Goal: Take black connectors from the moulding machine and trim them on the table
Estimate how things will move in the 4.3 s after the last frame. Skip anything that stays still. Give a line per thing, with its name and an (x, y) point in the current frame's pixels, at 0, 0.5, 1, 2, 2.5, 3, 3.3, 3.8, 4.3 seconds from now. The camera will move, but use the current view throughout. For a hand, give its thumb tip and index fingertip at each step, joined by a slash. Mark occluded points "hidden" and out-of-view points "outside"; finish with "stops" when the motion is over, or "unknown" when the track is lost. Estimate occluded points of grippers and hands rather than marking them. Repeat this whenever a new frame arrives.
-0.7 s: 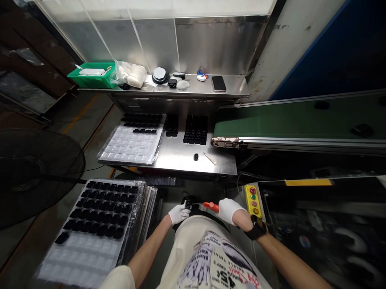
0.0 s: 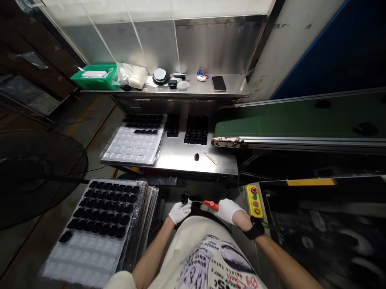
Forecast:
orange air blow gun: (211, 206) (212, 205) (214, 202) (238, 143) (230, 139) (222, 134) stops
black connector housing: (185, 198) (185, 197) (185, 188) (184, 170) (183, 146) (173, 140) (190, 132) (197, 136) (191, 135)
right hand: (214, 211)/(219, 211) (216, 212)/(219, 213) (218, 210)/(221, 210) (234, 150)/(233, 155) unknown

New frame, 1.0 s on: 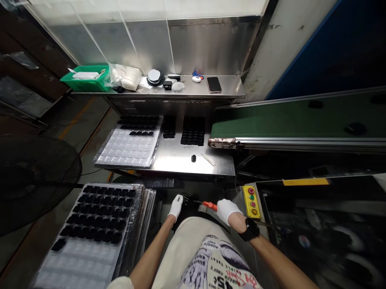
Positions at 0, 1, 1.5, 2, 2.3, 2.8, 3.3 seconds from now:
orange air blow gun: (210, 206) (234, 145) (226, 141) (217, 136) stops
black connector housing: (181, 191) (180, 172) (178, 148) (168, 143) (185, 135) (191, 139) (185, 139)
right hand: (215, 212)/(218, 212) (230, 151)/(229, 156) unknown

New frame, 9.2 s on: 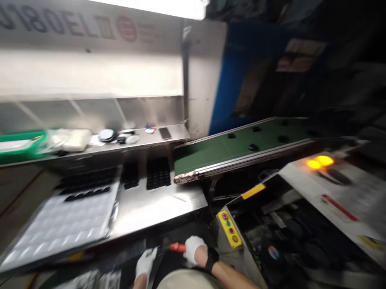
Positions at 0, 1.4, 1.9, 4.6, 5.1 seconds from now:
orange air blow gun: (178, 247) hidden (175, 253) (183, 179) (178, 181)
black connector housing: hidden (156, 259) (157, 270) (131, 209) (110, 204)
left hand: (156, 245)/(155, 248) (154, 251)/(154, 255) (156, 262)/(157, 268) (140, 204)/(135, 209) (129, 190)/(135, 197)

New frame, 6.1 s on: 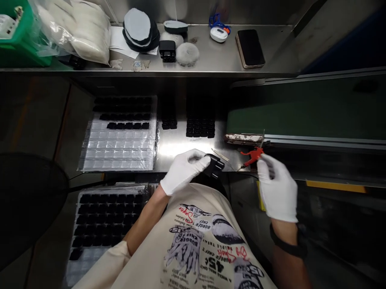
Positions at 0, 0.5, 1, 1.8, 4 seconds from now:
black connector housing: (213, 166) (220, 174) (216, 191) (233, 181) (260, 186)
left hand: (212, 159)/(208, 165) (219, 159)/(217, 169) (219, 182)/(220, 179) (207, 153)/(207, 167) (259, 202)/(243, 213)
right hand: (253, 165)/(254, 159) (214, 175)/(214, 160) (222, 185)/(204, 194) (251, 169)/(216, 177) (221, 181)/(223, 166)

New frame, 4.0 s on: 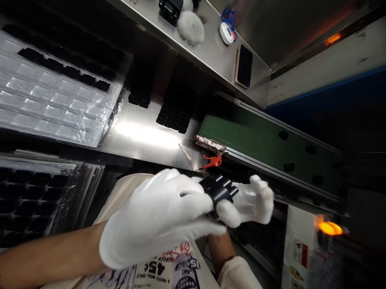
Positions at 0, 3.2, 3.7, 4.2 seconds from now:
right hand: (181, 180)/(188, 165) (185, 179)/(189, 190) unknown

